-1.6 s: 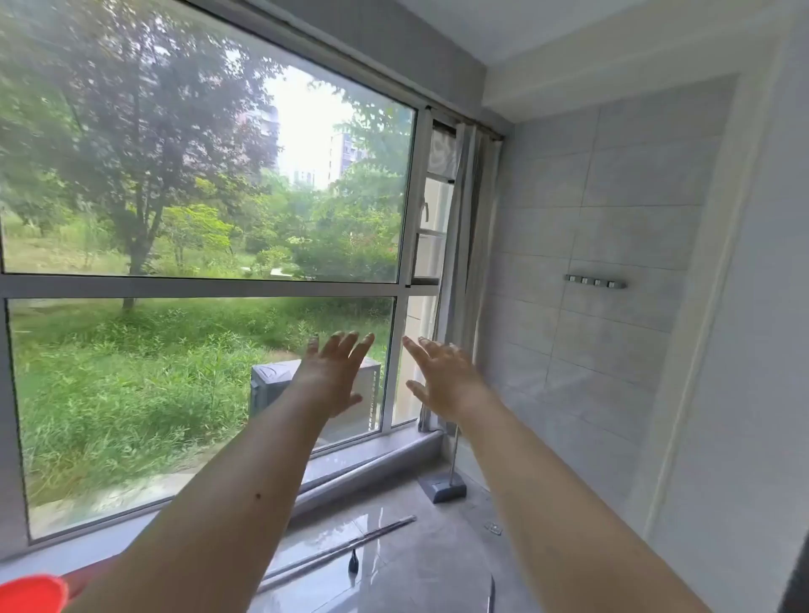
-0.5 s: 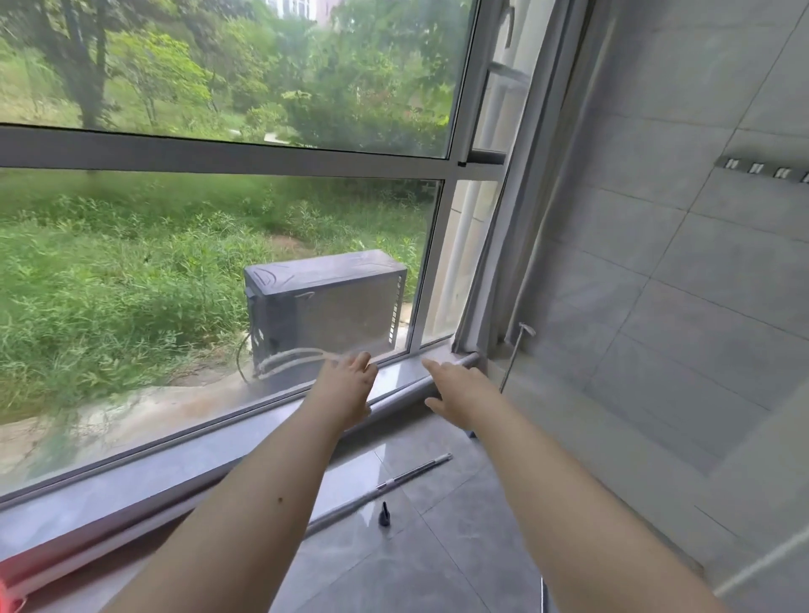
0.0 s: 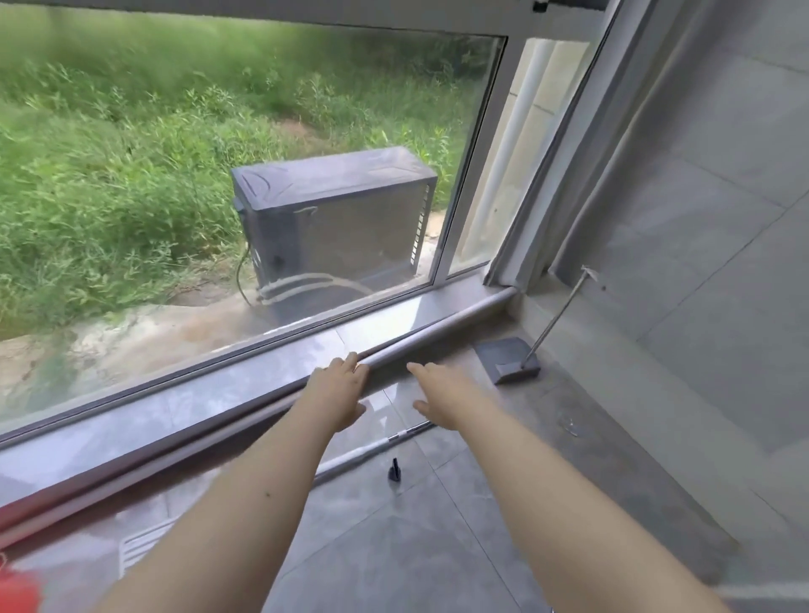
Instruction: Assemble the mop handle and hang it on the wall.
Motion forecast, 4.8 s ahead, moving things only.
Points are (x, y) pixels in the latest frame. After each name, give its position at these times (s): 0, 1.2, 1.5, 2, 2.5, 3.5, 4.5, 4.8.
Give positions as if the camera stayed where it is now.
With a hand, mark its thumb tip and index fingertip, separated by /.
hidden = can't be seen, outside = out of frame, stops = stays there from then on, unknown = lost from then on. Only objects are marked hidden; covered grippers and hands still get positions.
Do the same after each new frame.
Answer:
white flat mop with steel handle: (326, 471) (326, 471) (321, 467) (322, 471) (368, 386) (540, 253) outside outside
left hand: (364, 402)/(361, 368) (344, 444)/(347, 437) (350, 459)/(348, 442) (343, 458)/(346, 451) (362, 393)/(364, 387) (536, 262)/(537, 256) outside outside
right hand: (415, 397)/(413, 363) (371, 414)/(370, 415) (369, 438)/(368, 440) (371, 437)/(370, 437) (405, 346)/(397, 339) (565, 216)/(550, 203) outside outside

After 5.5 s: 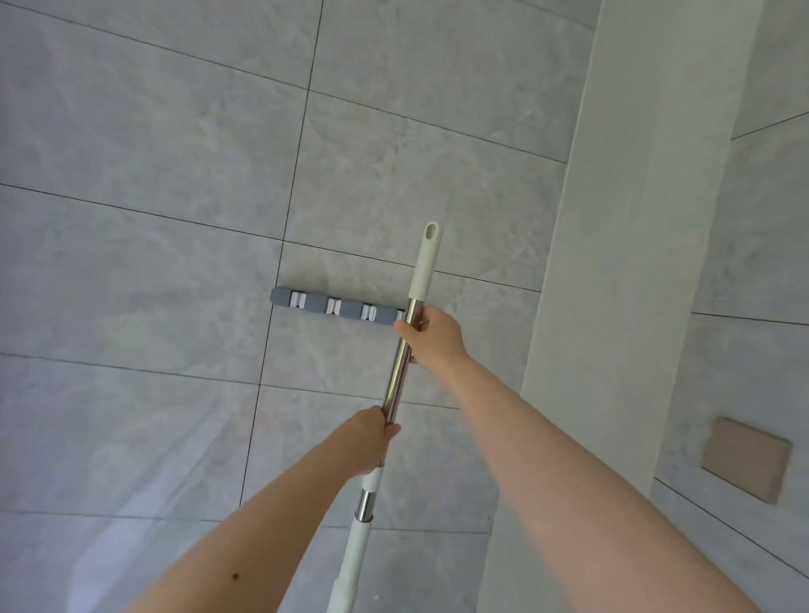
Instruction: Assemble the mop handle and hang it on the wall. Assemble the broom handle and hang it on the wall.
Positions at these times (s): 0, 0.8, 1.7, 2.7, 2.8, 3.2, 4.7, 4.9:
white flat mop with steel handle: (359, 537) (375, 452) (377, 450) (374, 467) stops
left hand: (395, 419)/(381, 428) (395, 383)/(387, 376) (395, 376)/(385, 368) (374, 436)/(368, 439) (370, 463)/(362, 470) (363, 599)/(358, 588) unknown
right hand: (395, 323)/(404, 329) (405, 295)/(406, 310) (400, 296)/(401, 304) (414, 411)/(406, 418) (415, 442)/(412, 454) (416, 599)/(415, 601) unknown

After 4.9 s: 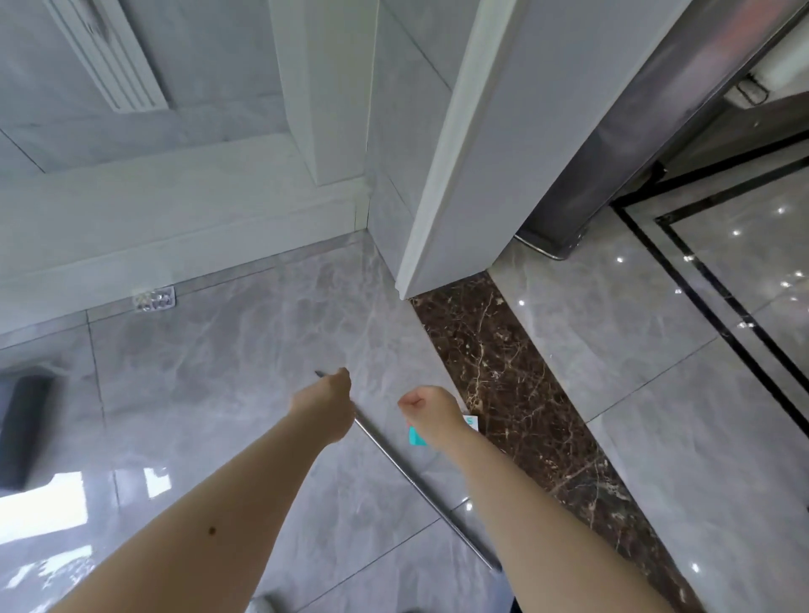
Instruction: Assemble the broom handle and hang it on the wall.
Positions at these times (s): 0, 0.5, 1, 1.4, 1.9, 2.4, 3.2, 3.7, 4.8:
gray broom with black bristles: (423, 490) (423, 490) (420, 487) (406, 461) (351, 373) (47, 176) hidden hidden hidden
left hand: (344, 394)/(341, 382) (363, 455)/(367, 446) (386, 442)/(370, 441) (382, 427)/(375, 425) (329, 306)/(326, 308) outside unknown
right hand: (404, 404)/(398, 413) (404, 462)/(399, 458) (403, 470)/(402, 465) (402, 456)/(405, 453) (344, 358)/(336, 366) outside unknown

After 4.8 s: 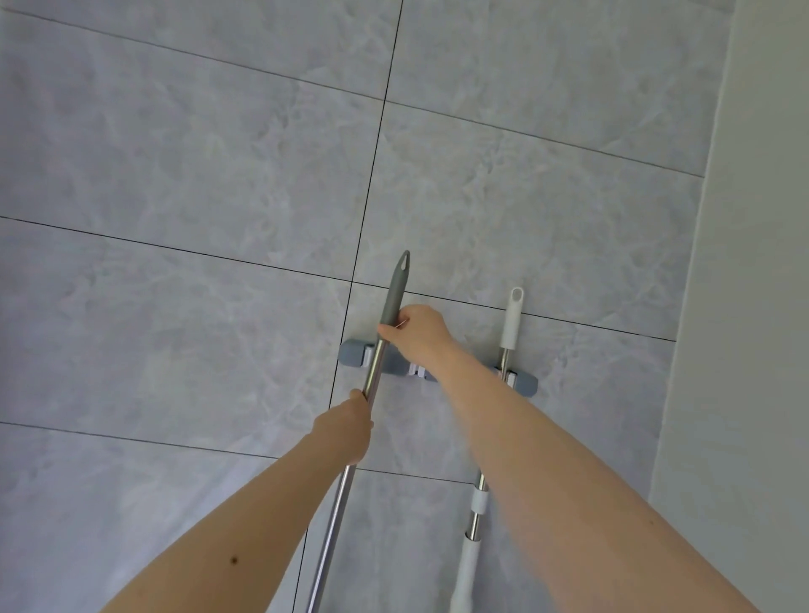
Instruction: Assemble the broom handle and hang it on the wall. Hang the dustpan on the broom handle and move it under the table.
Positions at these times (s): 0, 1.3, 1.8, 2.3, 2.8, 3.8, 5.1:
gray broom with black bristles: (344, 487) (346, 486) (346, 488) (349, 481) (341, 576) stops
left hand: (365, 422)/(355, 407) (354, 413)/(352, 378) (353, 409)/(351, 395) (323, 399)/(304, 390) (196, 522)/(160, 514) unknown
right hand: (380, 329)/(392, 337) (374, 331)/(391, 344) (379, 337)/(388, 338) (388, 343)/(385, 344) (306, 428)/(300, 416) unknown

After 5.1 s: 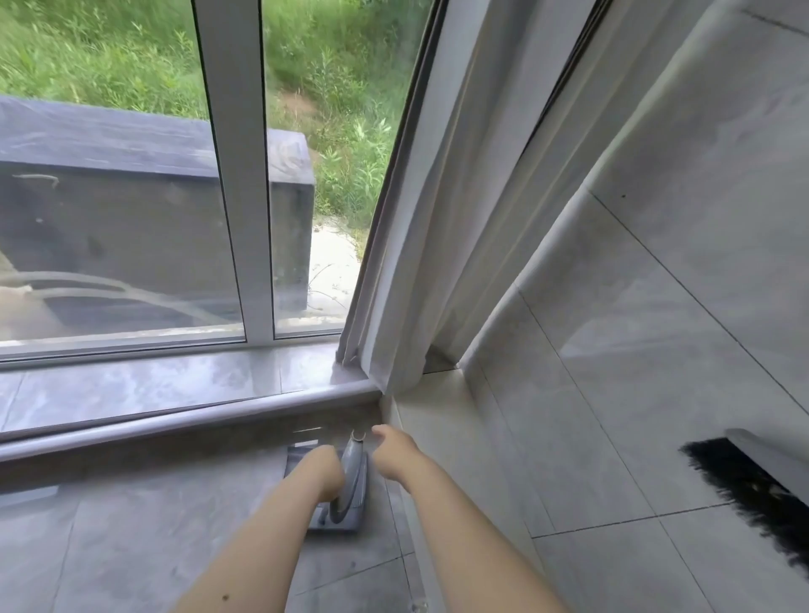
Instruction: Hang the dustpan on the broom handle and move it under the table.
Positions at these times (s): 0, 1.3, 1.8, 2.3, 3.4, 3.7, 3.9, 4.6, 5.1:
gray long-handled dustpan: (336, 495) outside hidden hidden hidden hidden hidden hidden hidden
left hand: (332, 464)/(331, 467) outside unknown
right hand: (383, 452)/(376, 425) outside unknown

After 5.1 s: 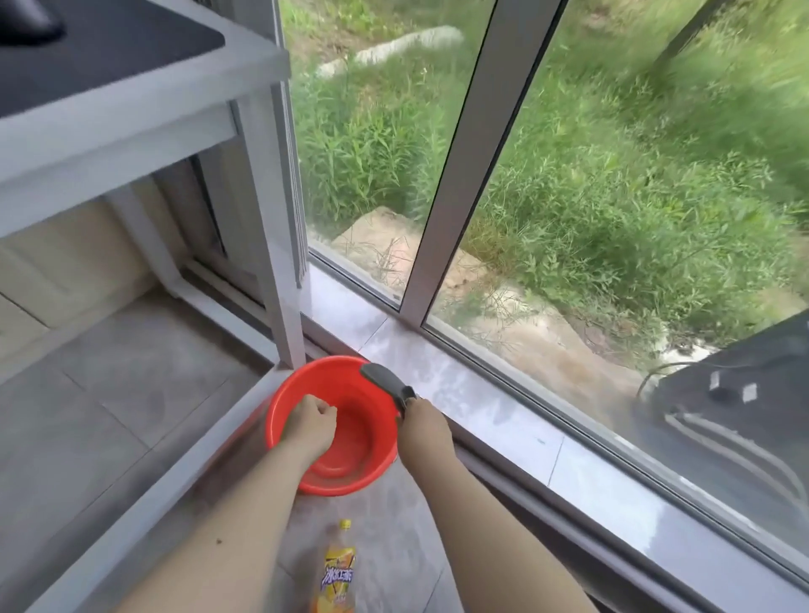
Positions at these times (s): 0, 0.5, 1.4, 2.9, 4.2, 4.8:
gray long-handled dustpan: (394, 389) (344, 411) (337, 427) outside hidden hidden
red plastic bucket: (336, 425) (335, 426) (350, 428) outside hidden outside
left hand: (328, 409)/(329, 415) (298, 459)/(273, 449) (317, 442)/(315, 460) outside unknown
right hand: (404, 409)/(407, 399) (359, 434)/(359, 425) (348, 451)/(350, 444) outside unknown

